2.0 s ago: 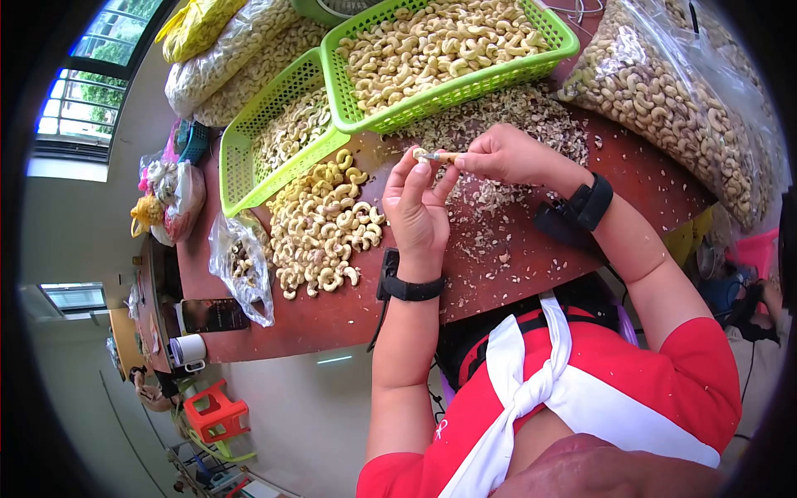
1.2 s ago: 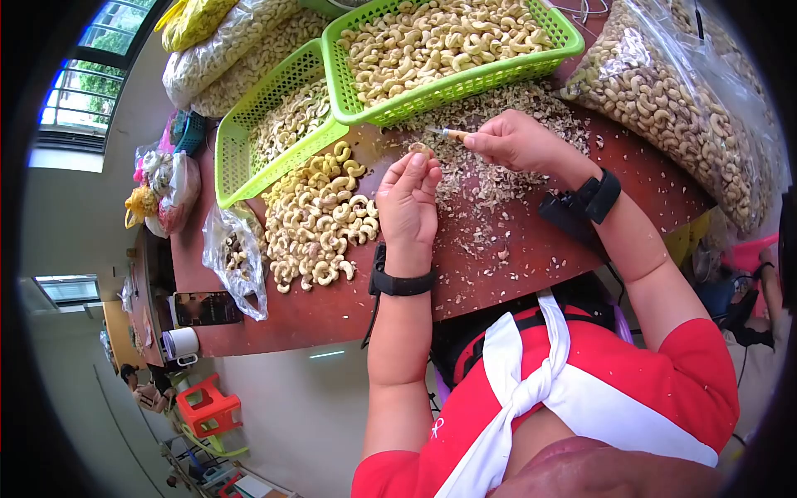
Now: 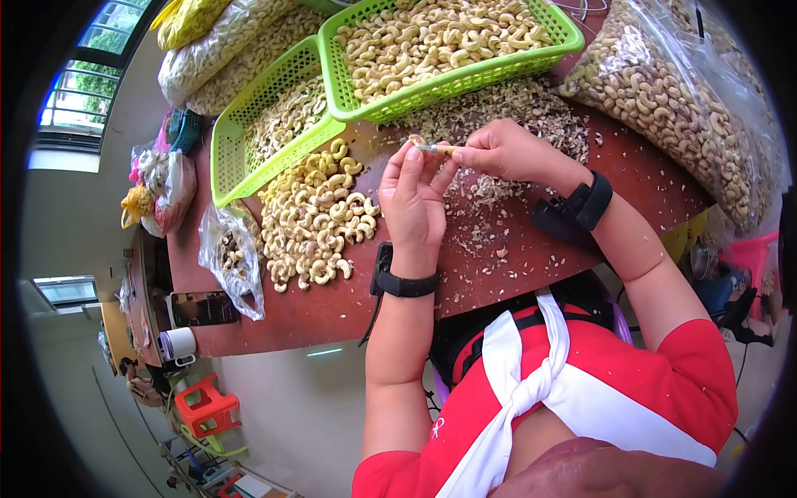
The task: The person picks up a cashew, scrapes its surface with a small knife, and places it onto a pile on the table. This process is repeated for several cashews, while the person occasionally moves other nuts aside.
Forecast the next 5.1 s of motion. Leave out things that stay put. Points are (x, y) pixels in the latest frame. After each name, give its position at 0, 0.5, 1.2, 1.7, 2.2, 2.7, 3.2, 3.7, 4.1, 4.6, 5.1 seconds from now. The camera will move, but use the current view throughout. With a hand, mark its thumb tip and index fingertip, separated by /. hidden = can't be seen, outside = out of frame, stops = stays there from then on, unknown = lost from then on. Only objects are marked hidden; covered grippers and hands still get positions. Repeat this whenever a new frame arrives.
small wooden-handled knife: (446, 149) (446, 150) (449, 153) (453, 147) (446, 151) (449, 143) (449, 147) (449, 148) (450, 148) (448, 147) (454, 135)
cashew nut: (417, 141) (419, 147) (422, 155) (432, 157) (424, 152) (419, 146) (419, 145) (423, 151) (426, 154) (422, 145) (417, 145)

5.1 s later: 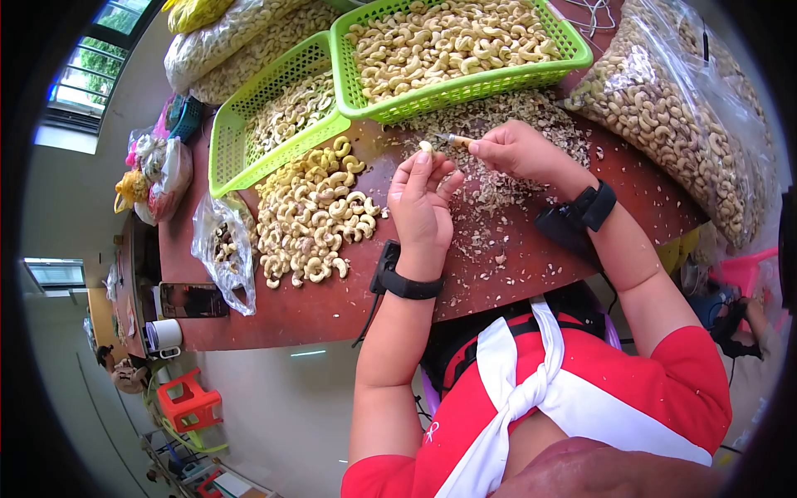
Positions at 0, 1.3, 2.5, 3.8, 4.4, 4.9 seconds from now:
small wooden-handled knife: (462, 139) (453, 153) (452, 157) (451, 148) (453, 151) (471, 129)
cashew nut: (426, 147) (422, 151) (421, 148) (424, 151) (428, 153) (373, 153)
left hand: (424, 159)/(426, 155) (428, 161)/(415, 146) (425, 161)/(412, 144) (425, 161)/(414, 145) (429, 162)/(419, 146) (381, 163)/(359, 152)
right hand: (469, 149)/(490, 172) (461, 160)/(484, 182) (460, 164)/(485, 187) (461, 157)/(481, 181) (460, 160)/(481, 182) (474, 134)/(494, 160)

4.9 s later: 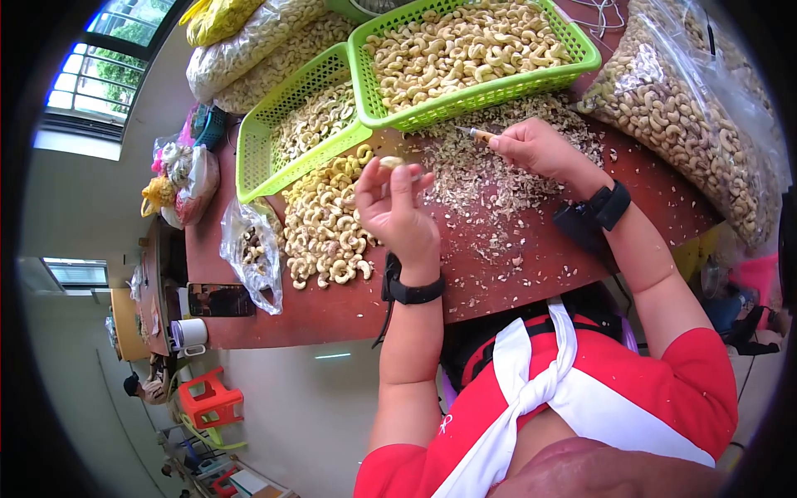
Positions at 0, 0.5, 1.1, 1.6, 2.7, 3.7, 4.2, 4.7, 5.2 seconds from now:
small wooden-handled knife: (484, 136) (493, 119) (481, 142) (475, 148) (482, 142) (470, 162) (465, 169) (467, 164) (484, 136)
cashew nut: hidden hidden (391, 165) (440, 152) hidden hidden hidden hidden hidden
cashew nut: hidden hidden hidden hidden (403, 207) (435, 163) (436, 159) (441, 171) (423, 163)
left hand: (400, 171)/(379, 160) (353, 136)/(344, 128) (394, 170)/(397, 158) (434, 164)/(436, 142) (400, 211)/(394, 204) (429, 178)/(428, 163) (434, 175)/(430, 154) (439, 184)/(435, 161) (409, 174)/(425, 164)
right hand: (488, 141)/(508, 165) (500, 128)/(521, 150) (489, 151)/(515, 168) (485, 156)/(511, 174) (489, 150)/(515, 169) (478, 170)/(500, 188) (476, 178)/(496, 194) (475, 172)/(497, 191) (489, 143)/(514, 169)

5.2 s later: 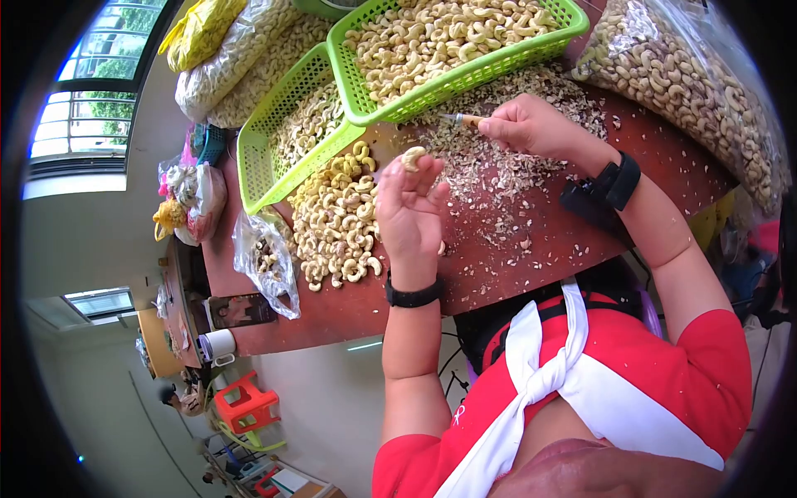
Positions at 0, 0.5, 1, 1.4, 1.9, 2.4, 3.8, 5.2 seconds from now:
small wooden-handled knife: (472, 120) (480, 101) (471, 121) (475, 102) (468, 125) stops
cashew nut: hidden hidden hidden (401, 218) (392, 194) (383, 171) hidden hidden
left hand: (399, 170)/(415, 157) (392, 170)/(385, 164) (416, 232)/(424, 220) (295, 160)/(281, 150) (411, 207)/(412, 201) (374, 186)/(376, 176) (381, 169)/(375, 156) (365, 172)/(356, 163)
right hand: (478, 127)/(509, 150) (487, 109)/(515, 130) (478, 129)/(511, 147) (484, 112)/(515, 132) (475, 132)/(506, 145) stops

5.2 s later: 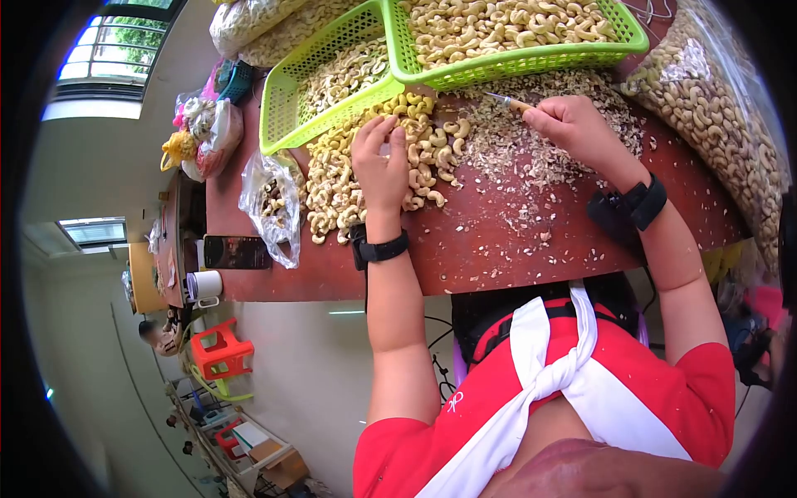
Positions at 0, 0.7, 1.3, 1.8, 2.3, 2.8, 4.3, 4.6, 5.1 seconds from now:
small wooden-handled knife: (518, 106) (517, 107) (506, 111) (506, 102) (504, 109) (495, 125) (495, 130) (501, 121) (504, 121)
cashew nut: hidden hidden (446, 130) (462, 120) (451, 115) (460, 118) (458, 121) (471, 126) (478, 120)
left hand: (401, 130)/(393, 118) (459, 167)/(467, 158) (449, 139)/(443, 128) (460, 126)/(456, 117) (449, 123)/(446, 107) (462, 127)/(458, 112) (455, 126)/(454, 110) (463, 124)/(465, 108) (481, 133)/(476, 103)
right hand: (527, 114)/(557, 135) (526, 116)/(548, 134) (514, 118)/(532, 140) (513, 106)/(527, 129) (509, 115)/(524, 140) (502, 132)/(518, 158) (503, 134)/(523, 161) (509, 126)/(527, 156) (510, 126)/(534, 157)

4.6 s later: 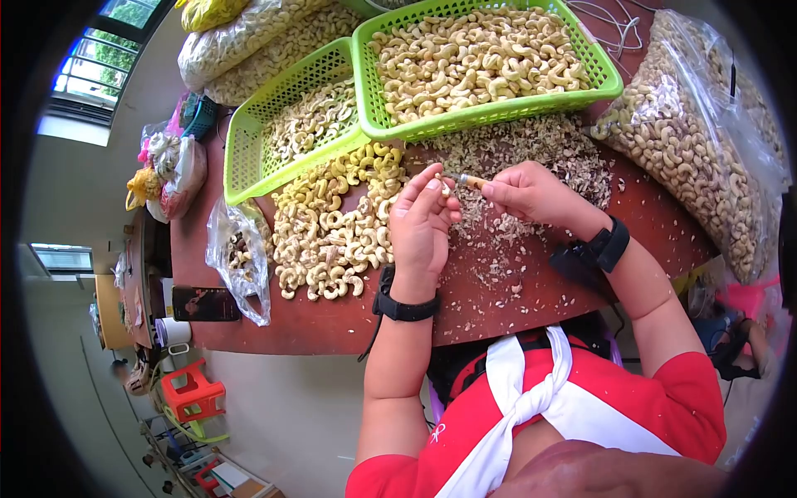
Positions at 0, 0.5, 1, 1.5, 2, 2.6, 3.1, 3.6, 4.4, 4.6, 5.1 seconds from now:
small wooden-handled knife: (474, 182) (477, 183) (472, 197) (475, 200) (480, 189) (476, 203) (477, 204) (477, 203) (480, 184) (484, 180) (476, 182)
cashew nut: (443, 187) (452, 182) (445, 187) (451, 193) (452, 191) (449, 193) (452, 196) (455, 198) (441, 192) (437, 192) (432, 199)
left hand: (436, 186)/(437, 166) (455, 197)/(449, 162) (456, 204)/(446, 166) (459, 206)/(452, 176) (460, 204)/(456, 184) (458, 210)/(445, 173) (462, 214)/(452, 178) (460, 212)/(458, 194) (446, 198)/(438, 190) (443, 198)/(435, 186) (442, 209)/(430, 187)
right hand: (483, 188)/(500, 216) (484, 189)/(507, 217) (480, 203)/(506, 224) (484, 202)/(511, 221) (487, 194)/(509, 218) (482, 206)/(510, 225) (484, 209)/(511, 226) (487, 209)/(517, 229) (482, 188)/(500, 203) (490, 184)/(506, 200) (482, 188)/(499, 197)

